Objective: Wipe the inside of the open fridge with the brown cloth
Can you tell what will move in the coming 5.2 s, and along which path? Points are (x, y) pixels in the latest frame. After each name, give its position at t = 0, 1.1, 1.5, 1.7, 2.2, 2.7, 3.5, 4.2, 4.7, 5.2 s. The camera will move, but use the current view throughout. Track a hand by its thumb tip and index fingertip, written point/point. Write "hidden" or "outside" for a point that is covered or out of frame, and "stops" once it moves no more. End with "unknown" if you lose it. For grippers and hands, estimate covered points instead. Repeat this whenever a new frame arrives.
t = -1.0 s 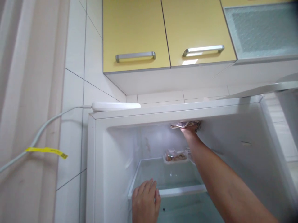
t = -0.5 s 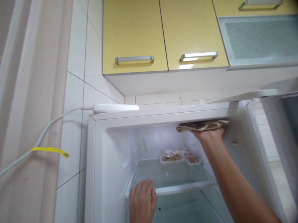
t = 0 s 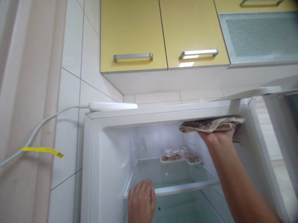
brown patterned cloth: (212, 126) (191, 127) (181, 128) (138, 138) (139, 140) (200, 130) (136, 135) (145, 129) (158, 129) (170, 128)
left hand: (151, 191)/(153, 183) (151, 190)/(153, 183) (155, 181)/(155, 173) (146, 152)/(149, 147) (128, 132)/(137, 124) (181, 116)/(191, 107) (116, 122)/(127, 111) (132, 123)/(140, 118) unknown

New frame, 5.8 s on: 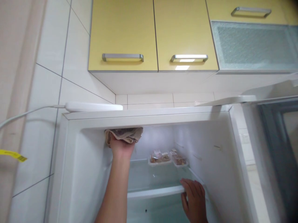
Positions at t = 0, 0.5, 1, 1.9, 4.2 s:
brown patterned cloth: (124, 135) (131, 136) (198, 136) (127, 133) hidden
left hand: (111, 126)/(119, 120) (119, 122)/(124, 112) (178, 119)/(194, 111) (118, 124)/(125, 121) unknown

